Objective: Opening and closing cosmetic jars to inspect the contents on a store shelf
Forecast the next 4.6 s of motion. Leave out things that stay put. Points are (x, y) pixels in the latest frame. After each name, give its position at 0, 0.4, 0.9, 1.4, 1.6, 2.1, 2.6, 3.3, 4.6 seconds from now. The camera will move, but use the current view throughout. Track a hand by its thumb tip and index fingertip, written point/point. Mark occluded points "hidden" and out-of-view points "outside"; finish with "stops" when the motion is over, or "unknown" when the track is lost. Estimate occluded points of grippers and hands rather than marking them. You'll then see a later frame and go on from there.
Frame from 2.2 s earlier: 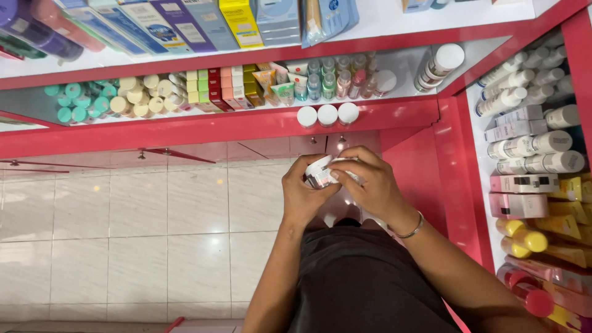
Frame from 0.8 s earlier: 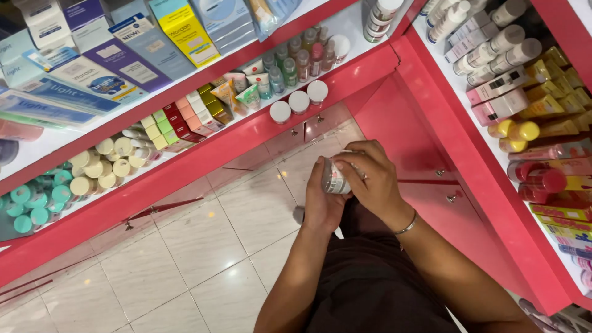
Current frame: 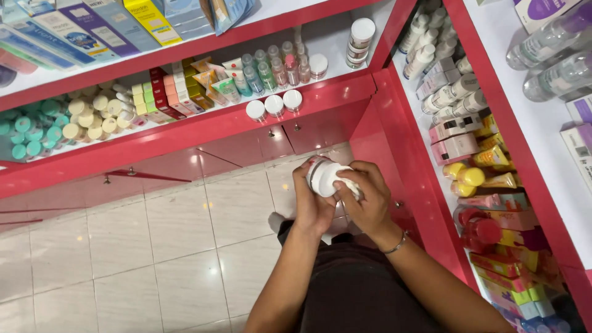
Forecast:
white-lidded cosmetic jar: (323, 177) (340, 186) (340, 186) (325, 174) (319, 166) (293, 145) (282, 140) (260, 142) (250, 142)
crumpled white tissue: (350, 185) (364, 192) (366, 191) (348, 168) (327, 162) (312, 146) (288, 122) (262, 144) (239, 141)
left hand: (305, 158)/(320, 159) (318, 168)/(334, 169) (319, 171)/(333, 173) (308, 161)/(320, 154) (305, 153)/(316, 149) (271, 131)/(291, 128) (267, 121)/(288, 126) (244, 130)/(256, 135) (226, 125)/(252, 127)
right hand: (336, 181)/(338, 173) (347, 199)/(344, 194) (354, 197)/(350, 192) (337, 173)/(334, 170) (315, 163)/(311, 160) (305, 152)/(300, 148) (282, 130)/(278, 126) (255, 145)/(249, 145) (236, 146)/(231, 144)

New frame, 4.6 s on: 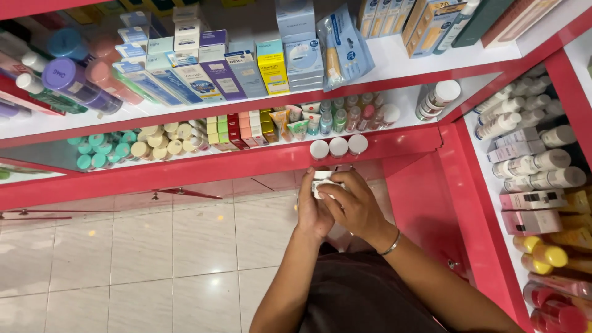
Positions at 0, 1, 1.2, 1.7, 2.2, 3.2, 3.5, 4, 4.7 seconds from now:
white-lidded cosmetic jar: (322, 183) (327, 191) (316, 207) (292, 232) (280, 238) (279, 242) (278, 243) (280, 245) (283, 219)
crumpled white tissue: (327, 187) (350, 200) (334, 199) (303, 223) (293, 227) (290, 233) (295, 239) (303, 228) (304, 212)
left hand: (305, 165)/(323, 168) (309, 182)/(320, 174) (300, 196)/(308, 191) (277, 222)/(282, 218) (260, 232)/(268, 225) (259, 238)/(267, 231) (260, 238)/(265, 231) (301, 249)/(273, 229) (306, 234)/(279, 201)
right hand: (323, 191)/(319, 189) (336, 199)/(333, 195) (319, 198)/(316, 195) (287, 226)/(286, 225) (278, 231)/(278, 229) (274, 235)/(274, 232) (278, 242)/(278, 240) (291, 243)/(291, 240) (290, 221)/(292, 218)

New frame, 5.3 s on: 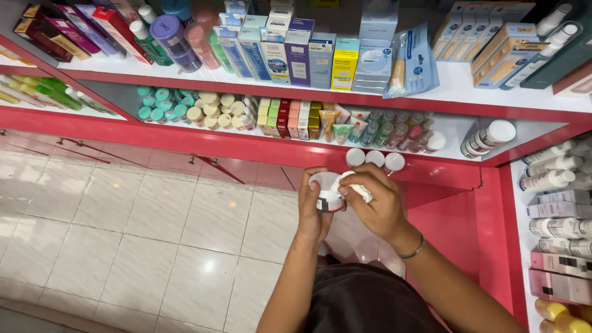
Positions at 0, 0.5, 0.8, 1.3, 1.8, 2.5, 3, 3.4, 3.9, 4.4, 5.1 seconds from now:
white-lidded cosmetic jar: (327, 191) (344, 212) (350, 225) (376, 247) (404, 255) (396, 249) (370, 226) (333, 225) (304, 227) (319, 218) (361, 206)
crumpled white tissue: (356, 188) (374, 215) (378, 228) (408, 244) (434, 256) (425, 265) (396, 237) (356, 237) (327, 228) (344, 220) (384, 199)
left hand: (312, 179)/(326, 167) (340, 215)/(345, 193) (350, 218)/(343, 207) (376, 238)/(369, 228) (402, 243)/(395, 236) (393, 241)/(384, 232) (365, 215)/(359, 211) (327, 215)/(322, 212) (300, 218)/(294, 216) (317, 205)/(312, 204) (347, 187)/(356, 190)
right hand: (343, 189)/(341, 184) (360, 210)/(359, 207) (361, 226)/(360, 223) (392, 239)/(390, 236) (415, 249)/(415, 246) (406, 261)/(405, 258) (377, 234)/(377, 231) (340, 236)/(340, 235) (309, 229)/(310, 227) (326, 219)/(325, 216) (369, 196)/(367, 193)

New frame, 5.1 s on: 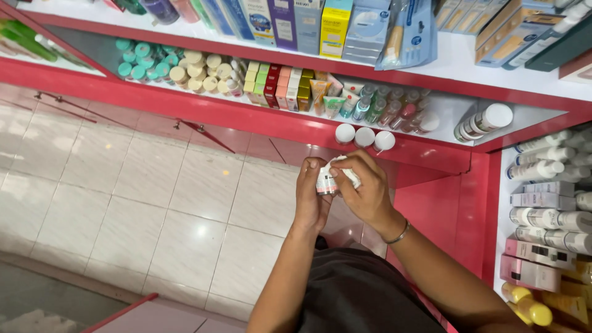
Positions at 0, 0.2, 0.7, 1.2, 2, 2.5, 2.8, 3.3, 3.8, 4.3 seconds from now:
white-lidded cosmetic jar: (327, 179) (327, 169) (319, 168) (307, 173) (279, 185) (298, 189) (349, 191) (389, 222) (405, 233) (424, 240)
crumpled white tissue: (348, 173) (347, 186) (343, 179) (314, 190) (291, 193) (325, 199) (379, 187) (424, 225) (442, 240) (462, 250)
left hand: (313, 158)/(324, 162) (308, 153)/(317, 153) (304, 150)/(311, 151) (289, 156)/(299, 157) (265, 172)/(277, 167) (289, 180)/(295, 166) (331, 178)/(345, 170) (370, 205)/(388, 197) (388, 217)/(401, 208) (418, 219)/(424, 211)
right hand: (333, 168)/(331, 165) (335, 185)/(333, 180) (328, 175)/(327, 171) (303, 183)/(300, 180) (279, 190)/(279, 187) (311, 195)/(309, 188) (366, 184)/(366, 174) (409, 218)/(406, 212) (421, 237)/(421, 230) (444, 239)/(444, 233)

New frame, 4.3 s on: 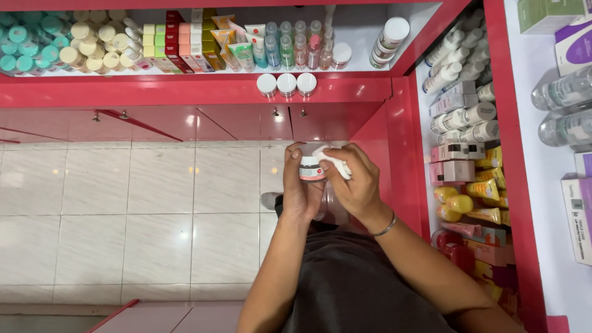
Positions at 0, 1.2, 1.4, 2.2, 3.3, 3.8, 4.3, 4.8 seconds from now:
white-lidded cosmetic jar: (312, 166) (302, 166) (288, 167) (185, 140) (125, 102) (93, 121) (119, 123) (138, 108)
crumpled white tissue: (337, 164) (326, 180) (326, 154) (240, 129) (191, 113) (159, 130) (163, 127) (203, 112)
left hand: (298, 148)/(310, 139) (291, 159)/(294, 149) (298, 168)/(291, 148) (200, 134)/(215, 135) (155, 104)/(170, 96) (132, 123)/(137, 110) (144, 120)/(159, 111) (157, 107)/(191, 102)
right hand: (320, 159)/(317, 153) (309, 177)/(305, 174) (310, 150)/(306, 148) (222, 132)/(221, 133) (175, 107)/(175, 101) (147, 129)/(143, 123) (154, 125)/(148, 121) (191, 106)/(190, 105)

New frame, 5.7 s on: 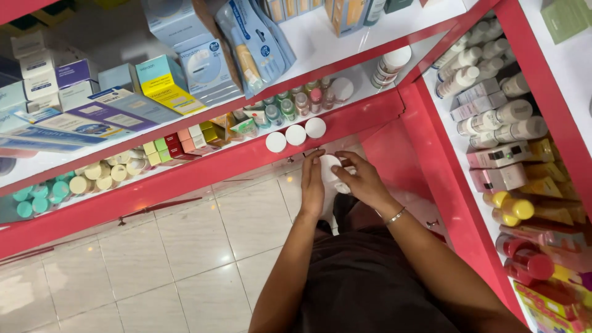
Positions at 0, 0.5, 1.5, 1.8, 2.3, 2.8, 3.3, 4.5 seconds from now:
white-lidded cosmetic jar: (332, 171) (355, 116) (349, 108) (350, 112) (347, 119) stops
crumpled white tissue: (345, 183) (363, 131) (354, 124) (354, 127) (365, 137) (371, 120) (355, 117) (400, 178)
white-lidded cosmetic jar: (341, 90) (341, 90) (341, 90) (341, 90) (341, 90) (341, 90) (345, 100) (377, 159)
left hand: (318, 158)/(326, 149) (284, 163)/(283, 159) (286, 144)/(280, 142) (288, 146)/(281, 143) (288, 157)/(279, 149) (320, 155)/(321, 148) (335, 142)/(335, 135) (364, 144)/(378, 149)
right hand: (334, 168)/(338, 155) (357, 114)/(359, 110) (353, 107)/(352, 109) (355, 112)/(353, 114) (363, 121)/(363, 116) (361, 109)/(370, 85) (346, 110)/(348, 93) (382, 167)/(382, 139)

